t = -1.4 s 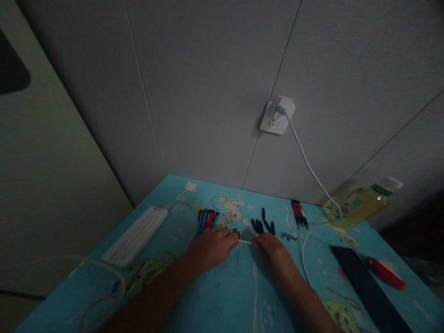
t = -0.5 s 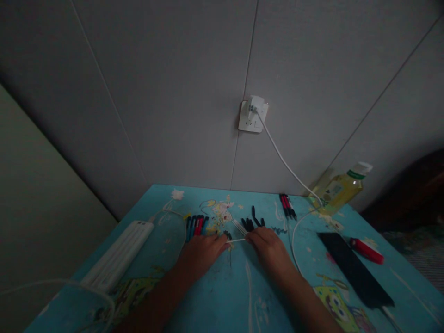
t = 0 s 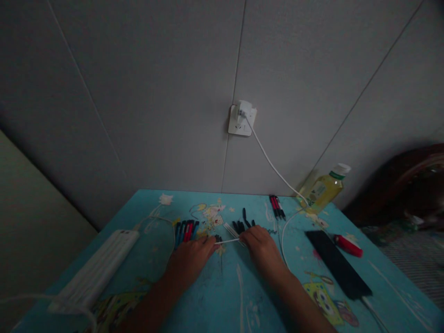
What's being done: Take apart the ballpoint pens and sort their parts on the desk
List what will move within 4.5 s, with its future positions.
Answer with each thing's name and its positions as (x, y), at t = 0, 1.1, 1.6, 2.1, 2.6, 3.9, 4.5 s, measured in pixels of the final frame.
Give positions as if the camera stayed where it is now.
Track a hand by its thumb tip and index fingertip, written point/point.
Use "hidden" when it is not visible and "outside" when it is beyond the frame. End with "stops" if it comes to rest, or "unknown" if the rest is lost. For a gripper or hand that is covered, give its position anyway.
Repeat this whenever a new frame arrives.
left hand: (216, 245)/(213, 245) (209, 239)/(209, 242) (205, 232)/(210, 227) (216, 246)/(214, 250) (219, 247)/(217, 246) (218, 253)/(229, 241) (220, 253)/(228, 243)
right hand: (243, 241)/(240, 240) (232, 247)/(229, 249) (225, 244)/(226, 244) (237, 240)/(236, 243) (235, 244)/(231, 244) (235, 246)/(232, 236) (235, 248)/(231, 235)

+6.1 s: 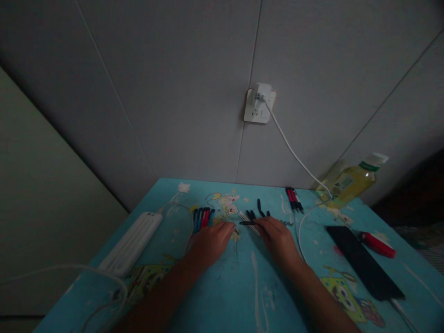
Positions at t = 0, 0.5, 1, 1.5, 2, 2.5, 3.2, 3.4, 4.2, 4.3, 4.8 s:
black pen grip section: (248, 223) (247, 224) (246, 228) (240, 237) (242, 240) (244, 236) (243, 237) (244, 236) (244, 237) (245, 237) (243, 233)
left hand: (231, 231)/(233, 230) (230, 231)/(232, 230) (233, 234)/(235, 232) (239, 244)/(237, 236) (239, 243)/(237, 241) (238, 242)/(243, 236) (238, 242)/(241, 239) (237, 240)/(239, 235) stops
right hand: (259, 228)/(253, 223) (258, 228)/(253, 222) (257, 230)/(251, 224) (249, 240)/(242, 236) (246, 241)/(243, 243) (251, 236)/(250, 241) (248, 239)/(248, 241) (247, 241)/(246, 237) (246, 244)/(245, 237) (246, 243)/(245, 238) (261, 224)/(258, 223)

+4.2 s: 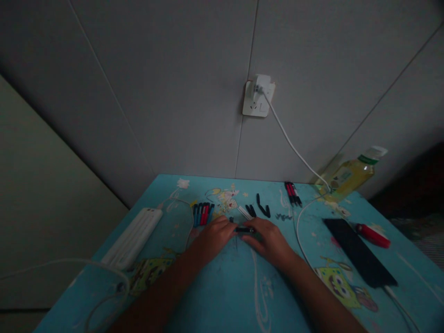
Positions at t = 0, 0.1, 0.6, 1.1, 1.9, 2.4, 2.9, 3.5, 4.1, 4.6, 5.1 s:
blue ballpoint pen barrel: (232, 230) (233, 231) (233, 227) (231, 227) (236, 226) (236, 227) (236, 226) (235, 225) (239, 216) (232, 216) (229, 218)
black pen grip section: (243, 230) (244, 231) (242, 227) (240, 224) (246, 222) (248, 222) (247, 226) (246, 225) (256, 218) (244, 223) (242, 231)
small metal pen tip cone: hidden hidden hidden hidden (256, 217) (255, 219) (254, 226) (253, 225) hidden hidden hidden
left hand: (237, 235)/(238, 231) (237, 234)/(239, 230) (238, 233)/(239, 228) (236, 230)/(235, 225) (232, 231)/(243, 217) (239, 231)/(241, 220) (235, 231)/(239, 226) (234, 228)/(237, 226) (232, 220)/(231, 212) (217, 206)/(217, 202) (216, 205)/(215, 197)
right hand: (245, 237)/(244, 231) (245, 236)/(244, 231) (260, 218)/(257, 217) (281, 218)/(281, 219) (261, 217)/(259, 214) (258, 221)/(255, 217) (254, 221)/(256, 235) (256, 224)/(255, 230) (265, 215)/(263, 229) (250, 229)/(249, 231) (249, 233)/(247, 259)

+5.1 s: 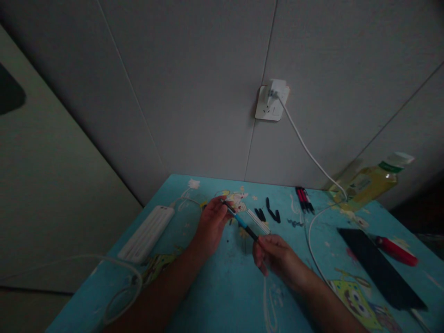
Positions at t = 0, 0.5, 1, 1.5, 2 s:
black pen grip section: (252, 234) (243, 239) (242, 241) (243, 236) (247, 231)
left hand: (226, 207)/(225, 199) (243, 221)/(233, 197) (243, 221)/(238, 200) (239, 215)/(227, 194) (230, 209)/(224, 196)
right hand: (259, 237)/(257, 263) (247, 245)/(240, 262) (243, 250)/(243, 259) (245, 247)/(244, 250) (250, 240)/(252, 246)

